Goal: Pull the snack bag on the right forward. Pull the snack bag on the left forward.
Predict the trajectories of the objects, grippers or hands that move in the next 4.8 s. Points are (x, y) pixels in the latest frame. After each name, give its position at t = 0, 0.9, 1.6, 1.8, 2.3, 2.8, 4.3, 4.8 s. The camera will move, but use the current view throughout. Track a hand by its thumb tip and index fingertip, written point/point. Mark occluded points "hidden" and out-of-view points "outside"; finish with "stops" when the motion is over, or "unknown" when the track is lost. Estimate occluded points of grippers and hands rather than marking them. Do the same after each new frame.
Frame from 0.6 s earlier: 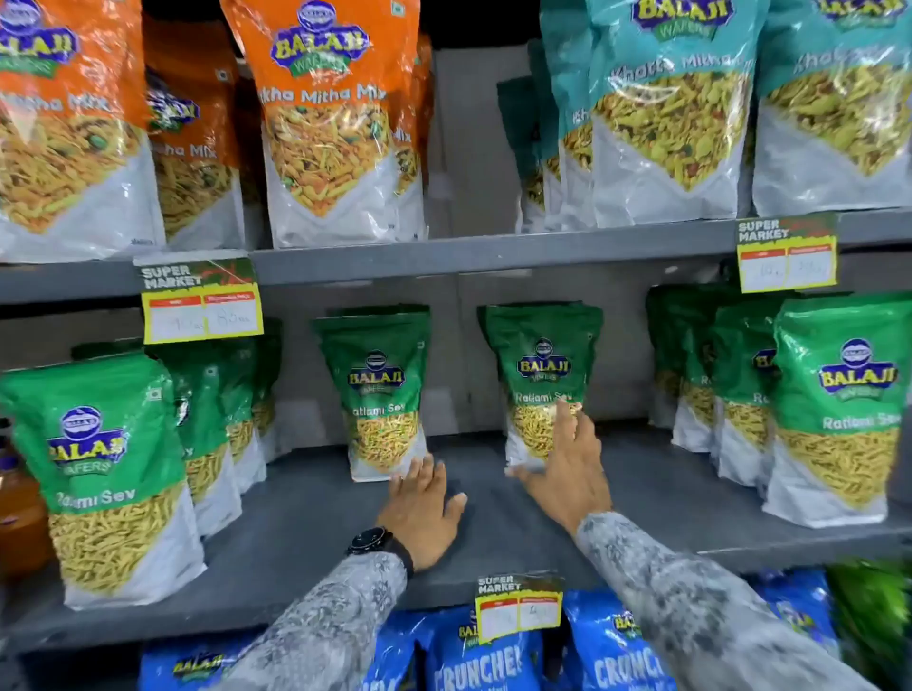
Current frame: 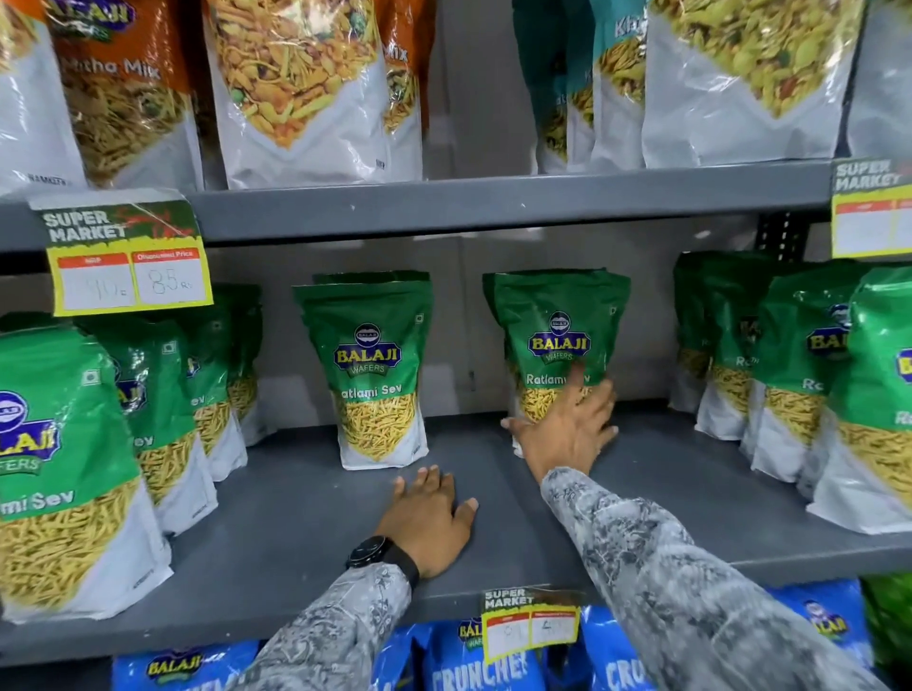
green Balaji Ratlami Sev bag: (559, 363) (603, 398) (666, 441) (668, 439) (654, 432) (665, 434) (524, 479) (524, 479)
green Balaji Ratlami Sev bag: (372, 373) (372, 373) (372, 373) (372, 373) (372, 373) (372, 373) (390, 392) (360, 422)
left hand: (470, 498)/(449, 473) (471, 499)/(448, 472) (471, 502)/(448, 477) (471, 501)/(449, 476) (471, 501)/(450, 481) (473, 500)/(452, 481) (316, 534)/(310, 516) (300, 508)/(295, 492)
right hand: (500, 426)/(581, 372) (542, 480)/(610, 389) (573, 524)/(678, 430) (583, 522)/(719, 451) (578, 512)/(698, 448) (582, 509)/(703, 446) (347, 460)/(431, 415) (306, 508)/(415, 445)

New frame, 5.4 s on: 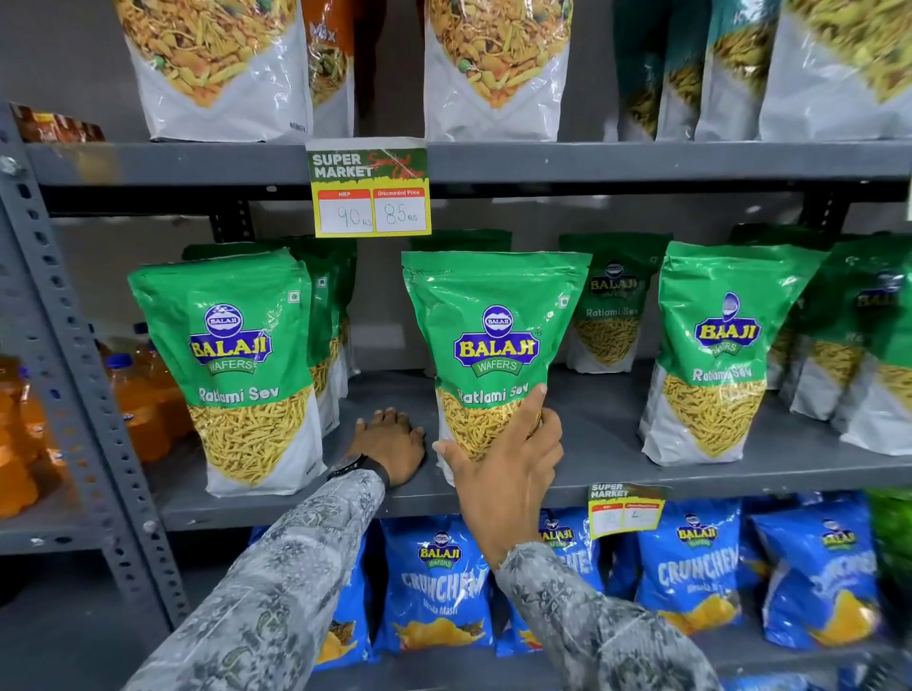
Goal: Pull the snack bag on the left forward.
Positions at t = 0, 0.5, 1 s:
right hand: (437, 438)/(544, 391) (454, 442)/(527, 387) (452, 443)/(524, 385)

